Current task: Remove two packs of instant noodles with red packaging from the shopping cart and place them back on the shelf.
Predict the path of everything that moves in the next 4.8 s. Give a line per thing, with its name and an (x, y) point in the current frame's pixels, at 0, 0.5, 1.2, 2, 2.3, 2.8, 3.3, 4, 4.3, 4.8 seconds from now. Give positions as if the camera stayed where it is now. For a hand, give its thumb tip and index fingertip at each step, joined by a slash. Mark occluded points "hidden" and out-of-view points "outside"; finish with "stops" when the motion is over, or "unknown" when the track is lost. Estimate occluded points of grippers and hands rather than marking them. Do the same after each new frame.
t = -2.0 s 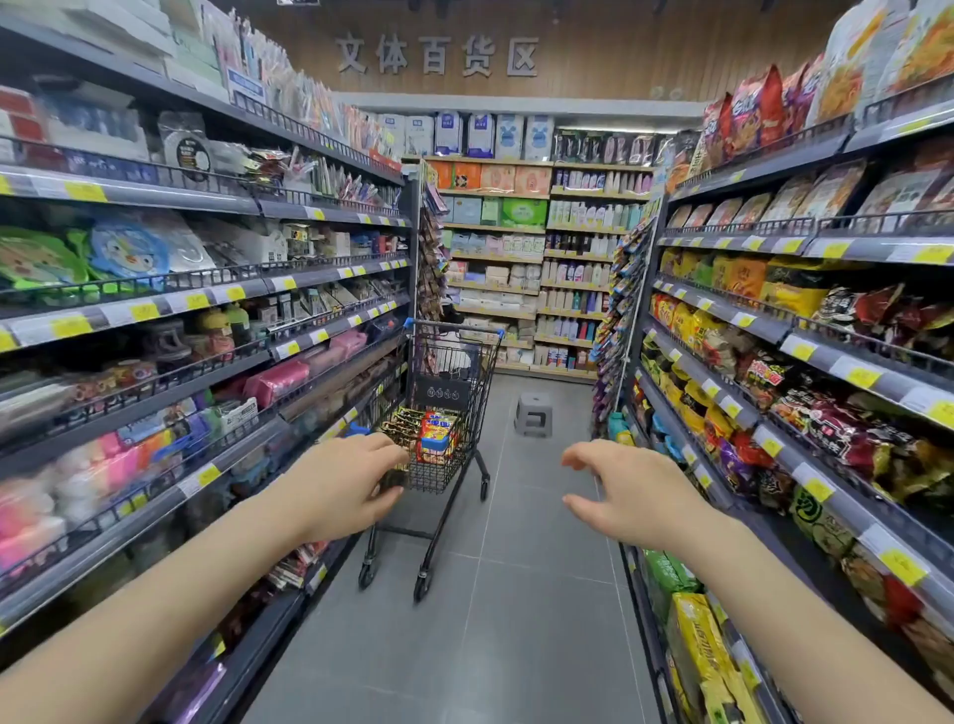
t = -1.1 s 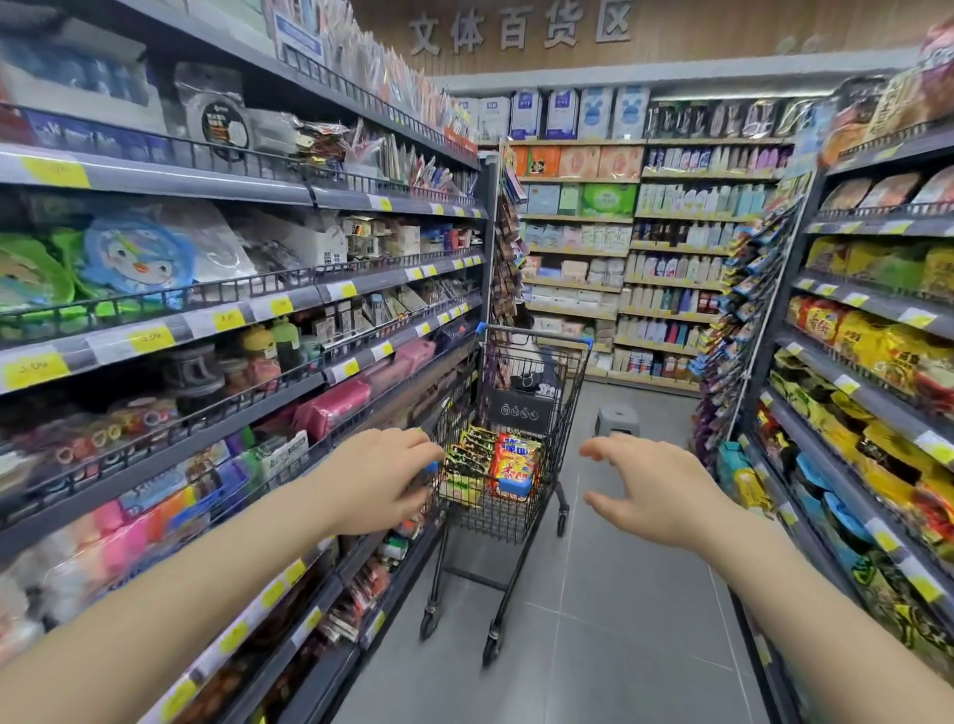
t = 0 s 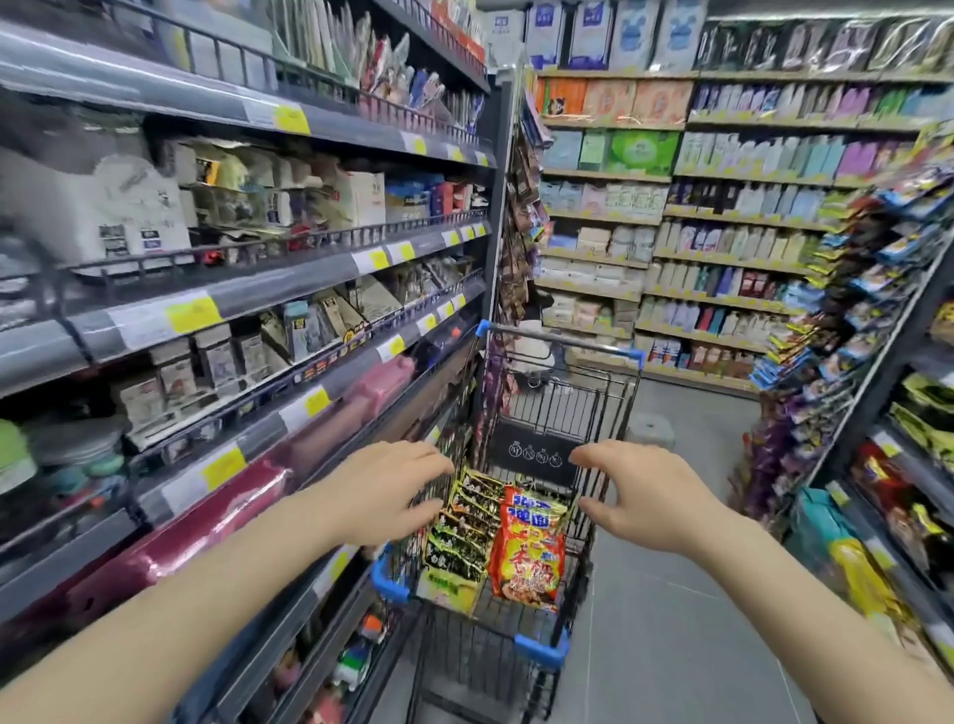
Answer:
red and yellow noodle pack: (529, 569) (529, 569) (529, 569) (524, 568) (514, 555) (557, 478) (578, 479) (581, 479) (585, 472) (651, 396)
red and yellow noodle pack: (532, 537) (532, 537) (532, 537) (532, 537) (532, 537) (532, 537) (523, 550) (536, 553) (538, 532) (560, 393)
left hand: (449, 491)/(464, 458) (480, 398)/(489, 389) (460, 495)/(460, 499) (445, 522)/(446, 526) (451, 512)/(446, 526) (505, 531)/(505, 523) (521, 555)/(498, 543) (525, 553)/(515, 540) (533, 526)/(527, 505) (547, 378)/(541, 367)
right hand: (569, 488)/(559, 441) (553, 415)/(555, 394) (528, 511)/(538, 502) (522, 572)/(546, 574) (526, 557)/(542, 558) (572, 480)/(577, 480) (595, 486)/(598, 485) (599, 485)/(600, 482) (603, 478)/(604, 475) (677, 399)/(679, 405)

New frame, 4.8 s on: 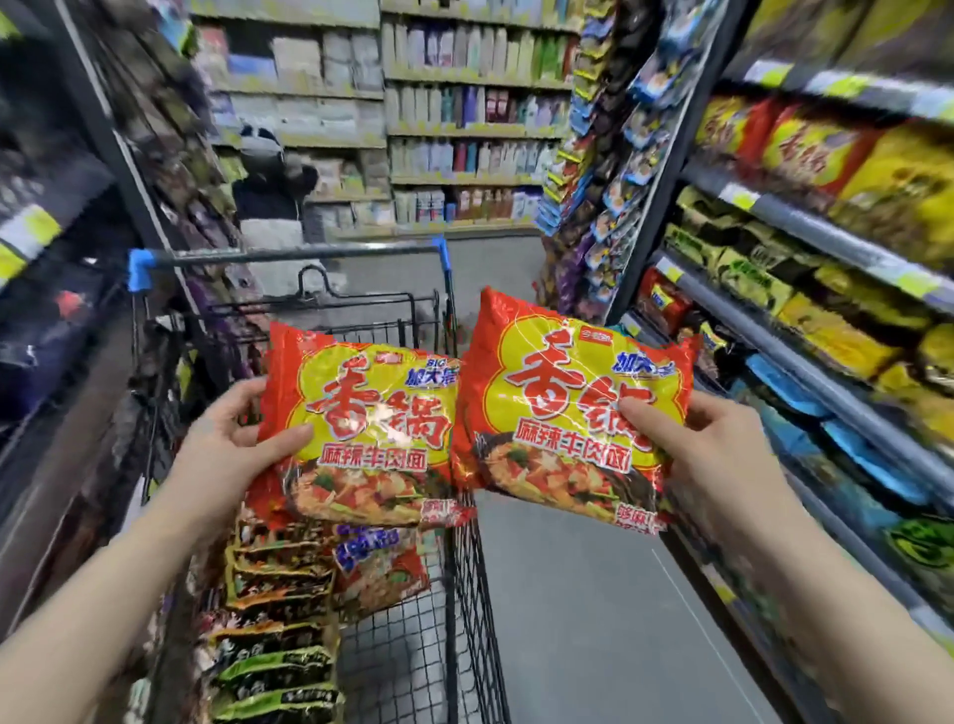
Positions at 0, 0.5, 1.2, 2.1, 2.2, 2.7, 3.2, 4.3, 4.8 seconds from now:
red and yellow noodle pack: (574, 413) outside hidden hidden hidden hidden hidden hidden hidden
red and yellow noodle pack: (365, 430) (885, 468) hidden hidden hidden hidden hidden outside hidden
left hand: (324, 430)/(297, 388) (809, 454)/(723, 338) unknown
right hand: (619, 400)/(618, 404) outside unknown

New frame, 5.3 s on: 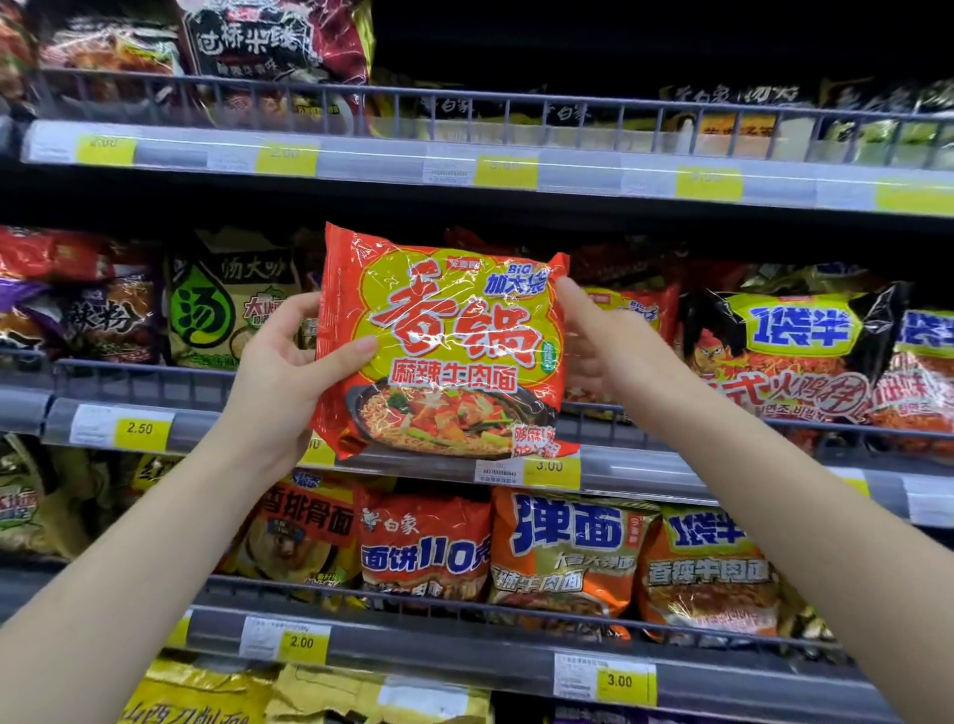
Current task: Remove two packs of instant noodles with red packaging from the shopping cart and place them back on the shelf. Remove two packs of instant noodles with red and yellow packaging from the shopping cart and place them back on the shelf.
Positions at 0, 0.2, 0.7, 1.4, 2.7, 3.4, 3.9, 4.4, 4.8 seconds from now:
red and yellow noodle pack: (444, 348) (464, 350) (580, 304) (575, 341) (599, 347) (605, 349) (605, 349) hidden hidden
left hand: (377, 342)/(356, 296) (395, 341)/(376, 298) (405, 408)/(416, 356) (414, 439)/(423, 368) (424, 436)/(426, 371) (315, 371)/(323, 351) outside/(109, 91) unknown
right hand: (547, 282)/(533, 334) (512, 350)/(517, 360) (602, 303)/(614, 306) (591, 337)/(617, 333) (585, 376)/(586, 304) (357, 340)/(358, 327) (253, 125)/(253, 149) outside unknown

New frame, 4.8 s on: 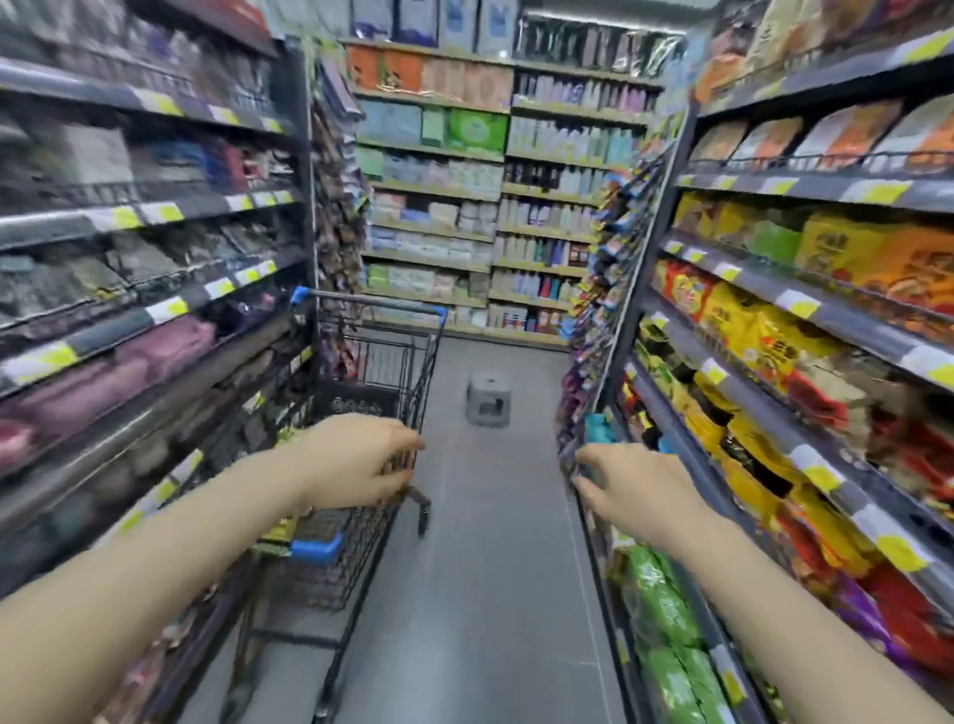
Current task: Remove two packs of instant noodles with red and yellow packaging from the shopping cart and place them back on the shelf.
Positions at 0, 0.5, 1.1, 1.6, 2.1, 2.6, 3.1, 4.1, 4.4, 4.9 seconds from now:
red and gold noodle pack with blue lettering: hidden (351, 478) (351, 478) (351, 478) (351, 478) (350, 476) (350, 481) (381, 407) (383, 403) (382, 398)
red and gold noodle pack with blue lettering: hidden (352, 448) (352, 448) (352, 448) (352, 448) (352, 448) (352, 448) (352, 448) (352, 468) (353, 466)
left hand: (422, 469)/(432, 439) (231, 376)/(249, 362) (262, 334)/(276, 325) (281, 364)/(293, 359) (286, 419)/(295, 418) (273, 430)/(279, 434) (274, 431)/(281, 435) (349, 460)/(347, 458) (358, 468)/(331, 470) (358, 478)/(337, 474)
right hand: (572, 466)/(572, 451) (364, 382)/(369, 373) (347, 344)/(354, 344) (346, 377)/(352, 379) (353, 452)/(354, 457) (357, 474)/(372, 469) (350, 480)/(363, 478) (383, 401)/(392, 399) (387, 398)/(392, 395) (387, 396)/(389, 391)

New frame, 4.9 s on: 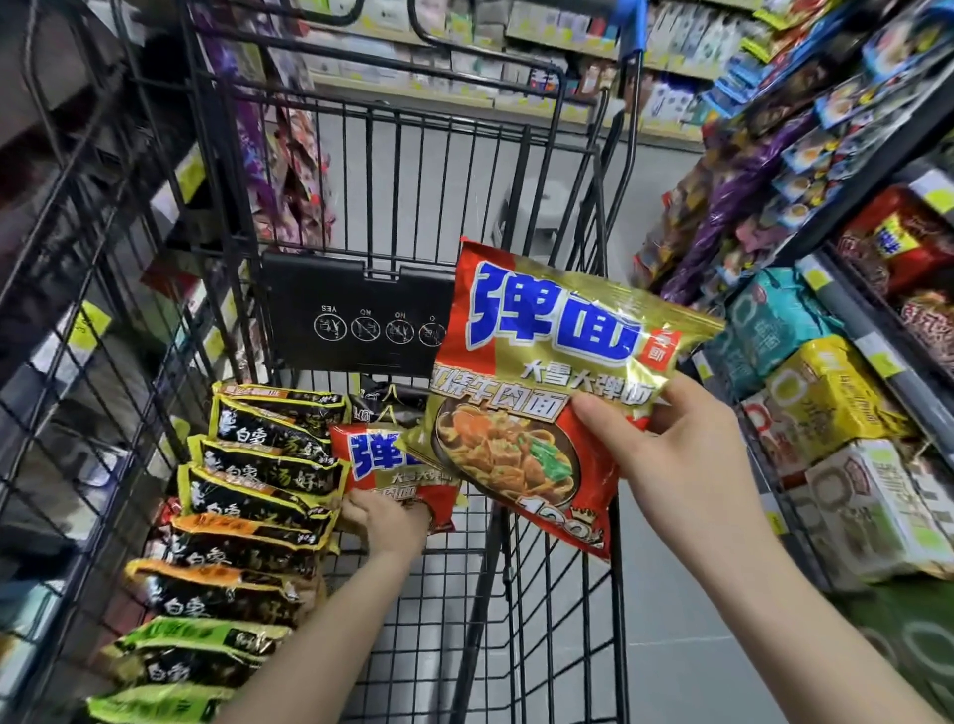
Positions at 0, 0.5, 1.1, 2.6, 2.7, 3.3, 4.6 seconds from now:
red and gold noodle pack with blue lettering: (552, 396) (552, 401) (567, 378) hidden hidden hidden hidden
red and gold noodle pack with blue lettering: (394, 475) (404, 479) (430, 499) hidden hidden hidden hidden
left hand: (416, 508)/(360, 497) (395, 502)/(359, 478) (404, 475)/(397, 454) unknown
right hand: (575, 394)/(593, 378) (577, 399)/(595, 370) (605, 370)/(620, 349) unknown

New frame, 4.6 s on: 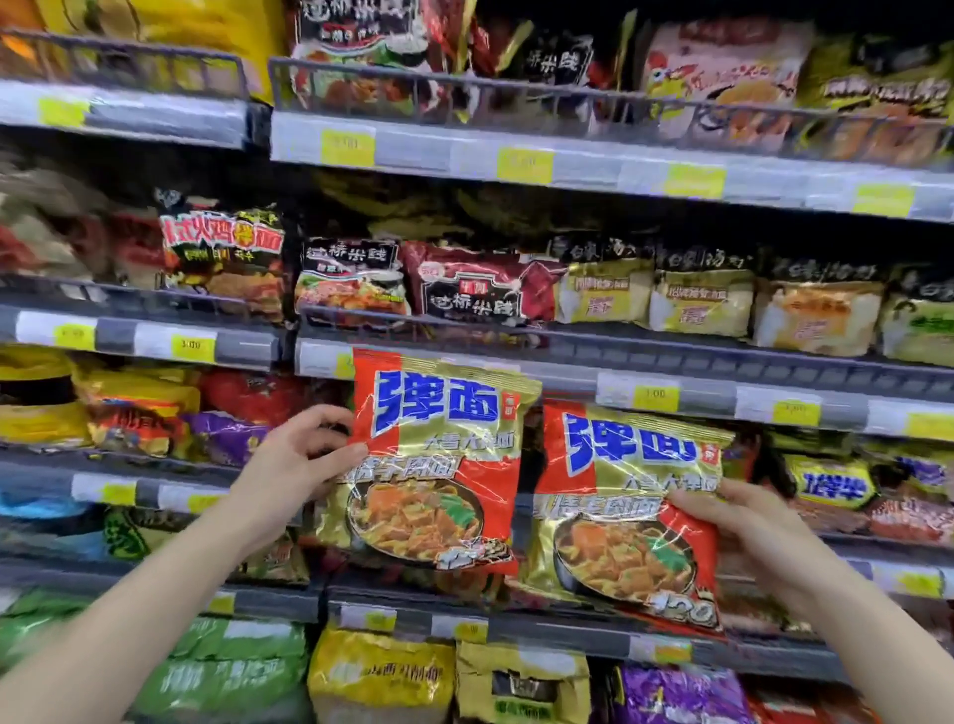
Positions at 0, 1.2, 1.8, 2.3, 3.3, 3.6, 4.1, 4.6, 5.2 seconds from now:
red and gold noodle pack with blue lettering: (623, 515) (580, 448) (573, 442) (577, 428) (582, 439) stops
red and gold noodle pack with blue lettering: (432, 463) (435, 490) (439, 499) (441, 494) (465, 481) (496, 447) (492, 429) (492, 435) (490, 439)
left hand: (370, 446)/(366, 426) (385, 474)/(379, 468) (389, 480)/(385, 473) (391, 476)/(388, 470) (414, 462)/(416, 456) (427, 530)/(413, 463) (430, 541)/(419, 473) stops
right hand: (664, 501)/(667, 495) (583, 431)/(603, 433) (587, 430)/(605, 435) (614, 439)/(618, 424) (494, 461)/(498, 458) (517, 439)/(525, 436) (502, 429)/(534, 408) (506, 427)/(537, 442) (512, 432)/(546, 434)

